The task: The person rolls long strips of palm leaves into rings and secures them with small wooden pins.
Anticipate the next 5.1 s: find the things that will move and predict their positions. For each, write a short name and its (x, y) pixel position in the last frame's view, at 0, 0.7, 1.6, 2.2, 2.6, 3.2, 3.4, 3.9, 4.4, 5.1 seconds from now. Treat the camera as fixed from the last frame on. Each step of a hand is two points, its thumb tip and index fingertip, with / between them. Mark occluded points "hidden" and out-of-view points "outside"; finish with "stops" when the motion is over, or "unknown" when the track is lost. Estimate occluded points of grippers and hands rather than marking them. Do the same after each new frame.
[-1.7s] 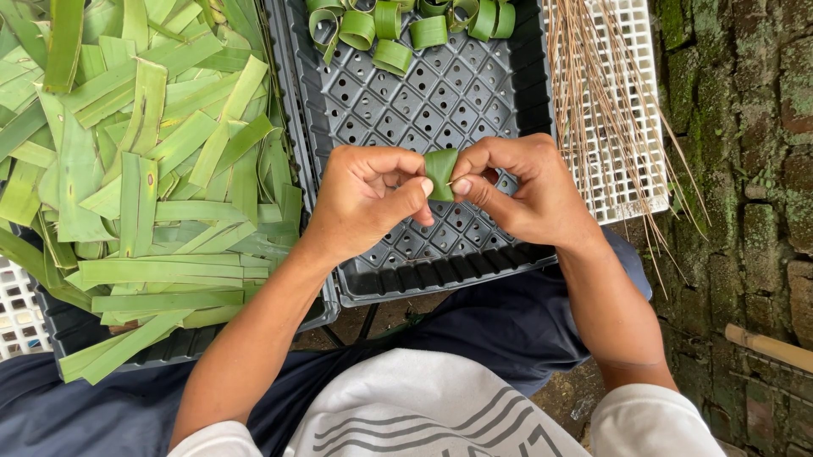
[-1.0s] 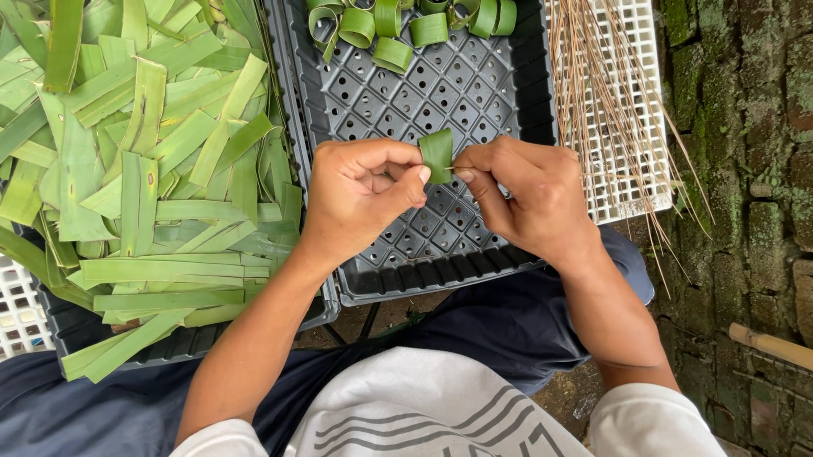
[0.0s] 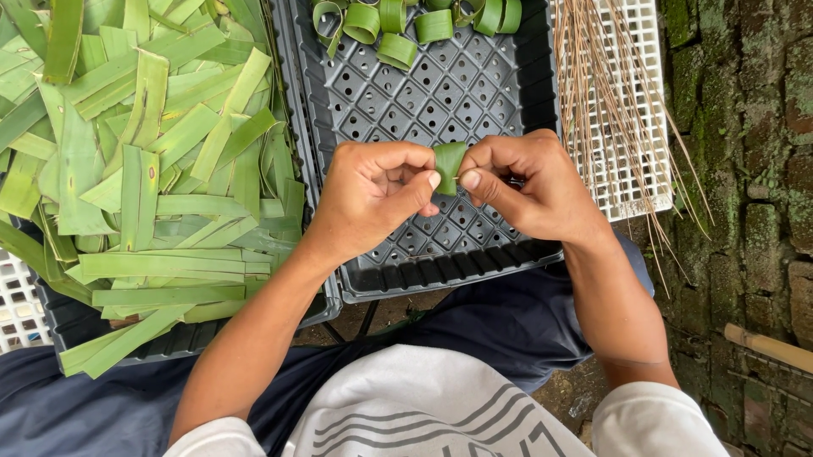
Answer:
green palm leaf ring: (448, 166) (453, 154) (455, 158) (453, 160) (464, 148) (454, 152) (456, 155) (455, 164) (446, 164) (442, 152)
left hand: (433, 180)/(448, 173) (441, 171)/(444, 167) (443, 173)/(438, 179) (434, 170)/(435, 181) (450, 167)/(452, 172) (444, 169)/(445, 176) (444, 171)/(445, 178) (445, 176)/(450, 191) (436, 170)/(439, 188) (432, 162)/(435, 179)
right hand: (457, 170)/(461, 192) (455, 176)/(459, 157) (455, 176)/(465, 186) (450, 177)/(463, 188) (462, 167)/(468, 175) (457, 164)/(466, 176) (461, 166)/(470, 180) (456, 171)/(465, 181) (447, 172)/(458, 182) (456, 160)/(460, 169)

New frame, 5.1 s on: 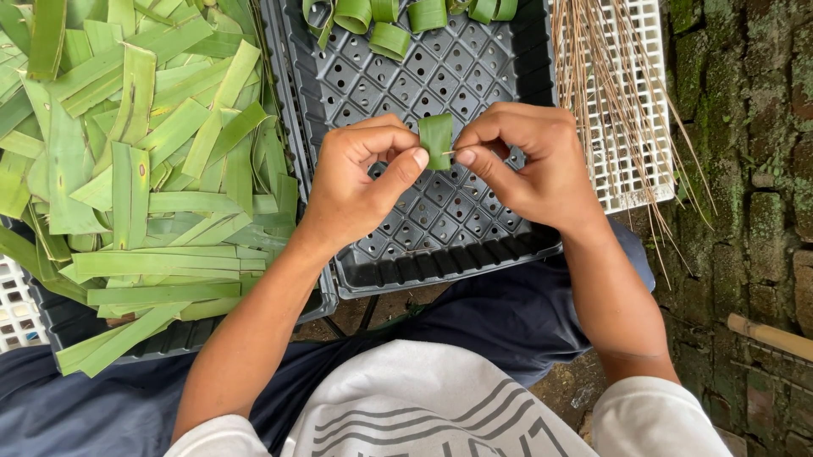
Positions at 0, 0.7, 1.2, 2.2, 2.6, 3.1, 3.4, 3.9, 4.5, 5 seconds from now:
green palm leaf ring: (436, 140) (430, 150) (433, 157) (437, 160) (437, 147) (437, 153) (438, 156) (431, 160) (436, 146) (438, 136)
thin wooden stick: (450, 152) (444, 163) (444, 172) (447, 173) (456, 160) (450, 167) (450, 170) (442, 173) (459, 161) (444, 151)
left hand: (426, 149)/(429, 168) (420, 152)/(412, 184) (423, 160)/(418, 188) (424, 170)/(424, 189) (426, 167)/(427, 177) (434, 173)/(418, 185) (432, 176)/(414, 188) (431, 178)/(407, 192) (428, 158)/(423, 173) (429, 147)/(425, 161)
right hand: (451, 147)/(454, 157) (456, 152)/(452, 171) (451, 161)/(458, 197) (447, 160)/(454, 176) (448, 159)/(457, 166) (448, 160)/(449, 171) (447, 165)/(447, 179) (449, 162)/(449, 179) (448, 161)/(449, 166) (449, 142)/(450, 157)

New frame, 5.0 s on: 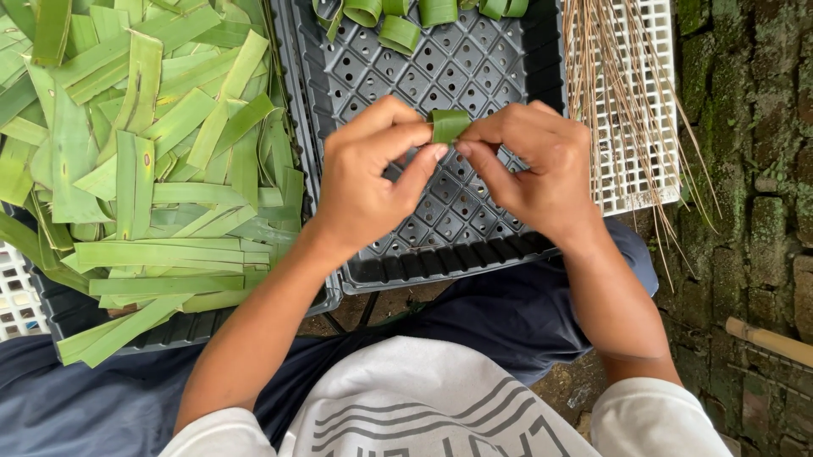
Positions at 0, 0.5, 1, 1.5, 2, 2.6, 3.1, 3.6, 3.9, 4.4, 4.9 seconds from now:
green palm leaf ring: (450, 126) (462, 157) (471, 165) (464, 145) (406, 46) hidden hidden hidden hidden hidden hidden
thin wooden stick: (455, 142) hidden hidden hidden hidden hidden (469, 134) (480, 166) (453, 176) (485, 123) (475, 120)
green palm leaf strip: (135, 187) (135, 187) (135, 187) (135, 187) (135, 187) (135, 187) (135, 187) (135, 187) (135, 187) (135, 187) (166, 167)
left hand: (441, 137)/(436, 151) (454, 173)/(457, 170) (460, 179)/(466, 166) (445, 153)/(449, 140) (397, 58)/(393, 51) (391, 25)/outside (451, 139)/(454, 132) (461, 167)/(467, 170) (441, 169)/(448, 175) (94, 144)/(101, 125) (190, 121)/(197, 119)
right hand: (460, 133)/(461, 148) (444, 192)/(458, 108) (448, 168)/(461, 141) (456, 170)/(467, 123) (578, 96)/(562, 92) (503, 127)/(496, 89) (486, 145)/(477, 138) (500, 159)/(487, 164) (465, 170)/(452, 168) (493, 129)/(486, 120) (480, 127)/(475, 121)

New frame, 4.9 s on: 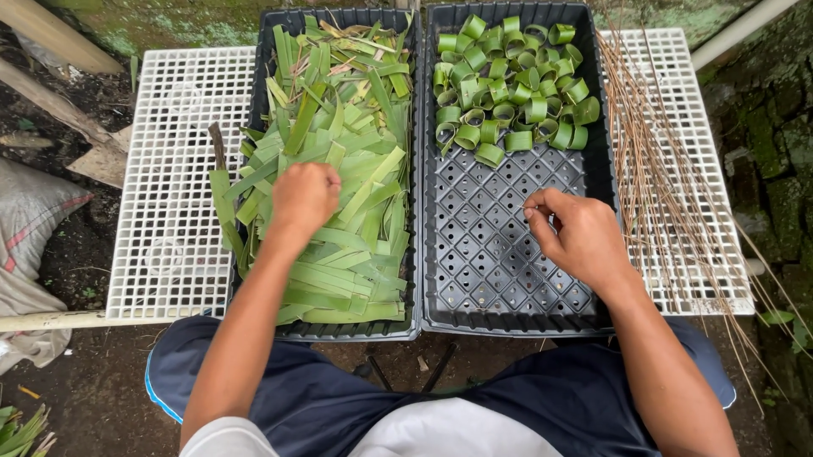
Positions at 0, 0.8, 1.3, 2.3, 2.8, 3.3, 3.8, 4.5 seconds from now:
thin wooden stick: (531, 208) (524, 209) (608, 257) (611, 265) (599, 245) (594, 244) (524, 216) hidden
green palm leaf strip: (320, 211) (369, 188) (376, 191) (324, 221) (465, 196) (486, 195) (500, 218) (500, 223)
left hand: (334, 193)/(338, 192) (355, 174)/(359, 165) (369, 173)/(373, 164) (331, 188)/(325, 179) (465, 151)/(457, 143) (480, 185)/(476, 168) (486, 198)/(497, 192) (484, 206)/(505, 217)
right hand: (535, 213)/(531, 209) (531, 208)/(523, 208) (513, 215)/(502, 215) (511, 214)/(506, 217) (484, 235)/(476, 222) (489, 231)/(489, 228) (501, 229)/(506, 238) (507, 238)/(501, 243)

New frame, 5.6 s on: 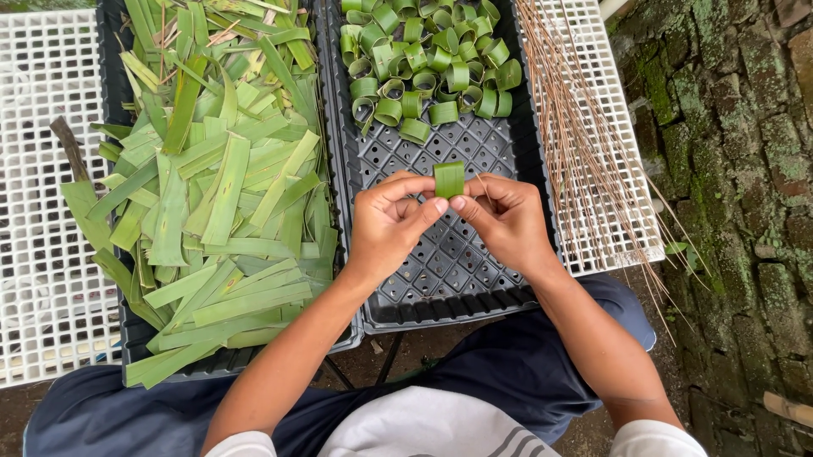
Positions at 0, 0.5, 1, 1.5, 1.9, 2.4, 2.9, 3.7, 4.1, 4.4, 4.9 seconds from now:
thin wooden stick: (485, 190) (482, 187) (490, 182) (445, 205) (448, 208) hidden hidden (443, 199) (443, 205) (445, 206) (445, 212)
green palm leaf strip: (448, 179) (446, 182) (428, 178) (430, 183) (434, 188) (436, 199) (436, 204) (429, 185) (433, 190) (436, 192) (438, 199)
left hand: (444, 202)/(444, 185) (449, 208)/(457, 188) (432, 192)/(445, 174) (431, 201)/(447, 187) (436, 205)/(450, 192) (436, 200)/(455, 213) (430, 211)/(450, 218) (425, 204)/(436, 186) (426, 206)/(429, 203) (429, 208)/(432, 204) (430, 212)/(435, 209)
right hand: (451, 197)/(451, 202) (450, 194)/(450, 201) (497, 189)/(491, 185) (454, 208)/(452, 212) (456, 208)/(457, 225) (457, 212)/(455, 230) (449, 211)/(450, 224) (447, 194)/(443, 199) (447, 201)/(445, 208) (447, 201)/(447, 210) (445, 209)/(449, 216)

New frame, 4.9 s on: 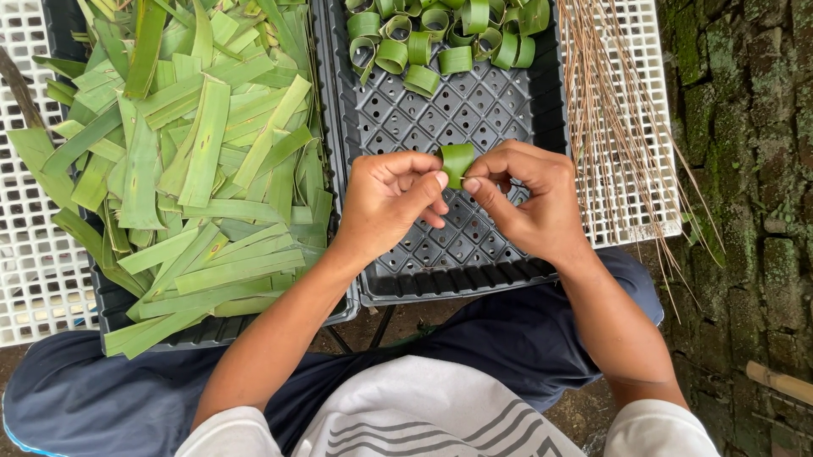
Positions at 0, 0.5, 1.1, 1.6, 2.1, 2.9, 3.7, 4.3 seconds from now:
green palm leaf strip: (456, 164) (455, 175) (460, 162) (459, 160) (460, 159) (453, 158) (471, 186) (447, 107)
left hand: (446, 178)/(451, 175) (449, 187)/(455, 182) (455, 181)/(460, 177) (449, 178)/(456, 180) (447, 183)/(456, 185) (442, 174)/(453, 169) (447, 178)/(461, 184) (441, 108)/(446, 114)
right hand: (464, 175)/(468, 184) (460, 182)/(466, 191) (474, 175)/(472, 183) (472, 173)/(474, 181) (474, 170)/(473, 183) (506, 157)/(502, 164) (460, 201)/(486, 136) (529, 128)/(529, 126)

